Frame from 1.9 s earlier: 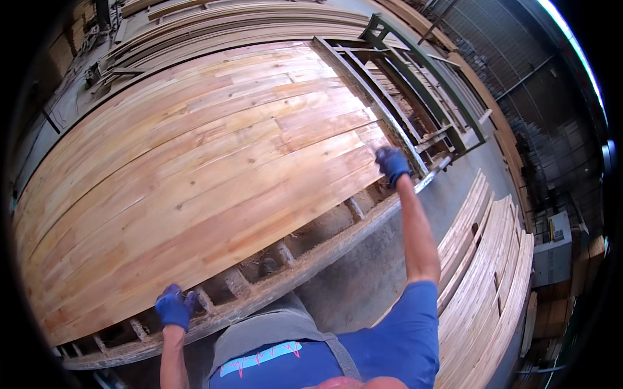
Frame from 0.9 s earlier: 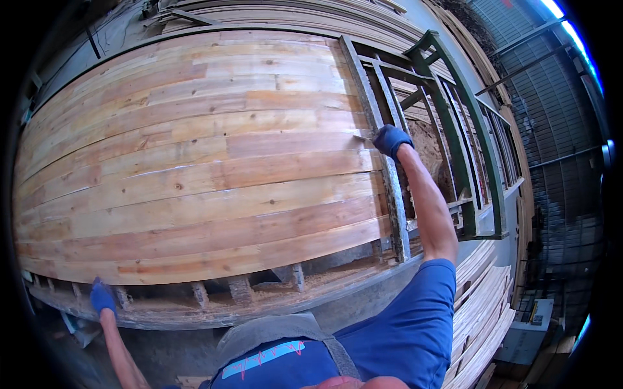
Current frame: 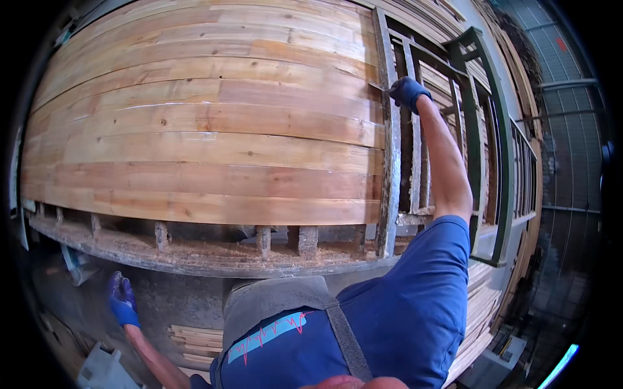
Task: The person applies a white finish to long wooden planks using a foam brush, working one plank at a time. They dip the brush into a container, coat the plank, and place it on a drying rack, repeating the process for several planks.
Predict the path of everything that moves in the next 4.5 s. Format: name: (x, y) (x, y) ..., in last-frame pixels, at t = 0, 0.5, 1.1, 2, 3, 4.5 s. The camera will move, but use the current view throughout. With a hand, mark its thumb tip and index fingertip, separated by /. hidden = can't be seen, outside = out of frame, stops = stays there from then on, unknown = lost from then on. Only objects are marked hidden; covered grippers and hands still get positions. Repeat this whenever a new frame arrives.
narrow metal putty knife: (379, 88) (383, 131) (367, 141) (190, 340) (119, 311) hidden
left hand: (123, 280)/(117, 273) (131, 316)/(127, 310) (165, 342)/(161, 336) (222, 361)/(217, 357) (149, 342)/(152, 336) (245, 321)/(242, 325)
right hand: (391, 96)/(396, 99) (413, 125)/(410, 131) (390, 145)/(386, 136) (219, 354)/(211, 329) (128, 317)/(125, 309) (331, 363)/(326, 362)

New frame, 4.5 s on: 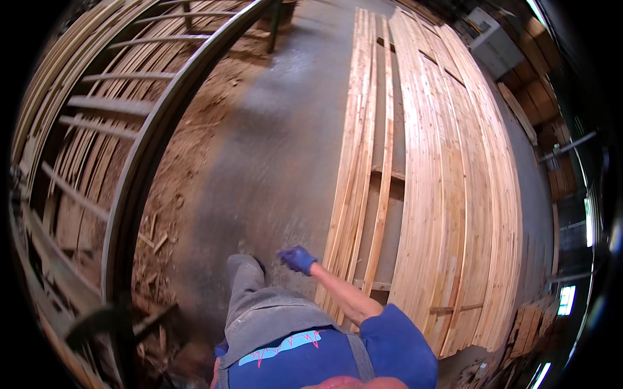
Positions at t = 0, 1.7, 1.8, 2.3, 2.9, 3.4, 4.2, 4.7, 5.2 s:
left hand: (221, 322)/(227, 326) (302, 17)/(302, 19) (306, 27)/(304, 29) outside outside/(330, 0) outside outside outside outside
right hand: (283, 258)/(284, 262) (362, 38)/(360, 39) (367, 22)/(365, 24) (362, 19)/(361, 21) (367, 3)/(367, 3) outside outside outside outside

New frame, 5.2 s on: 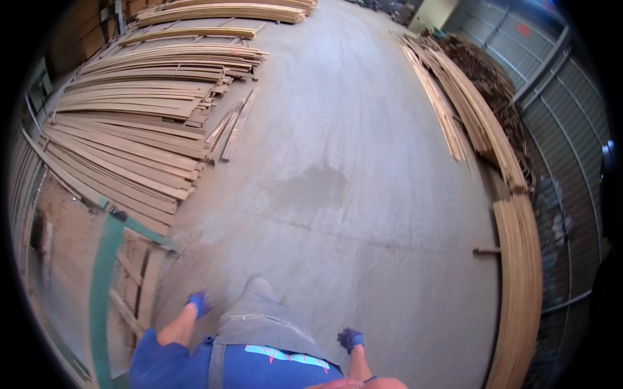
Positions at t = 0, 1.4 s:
left hand: (211, 310)/(215, 308) (344, 45)/(344, 46)
right hand: (347, 326)/(344, 326) (349, 40)/(343, 43)

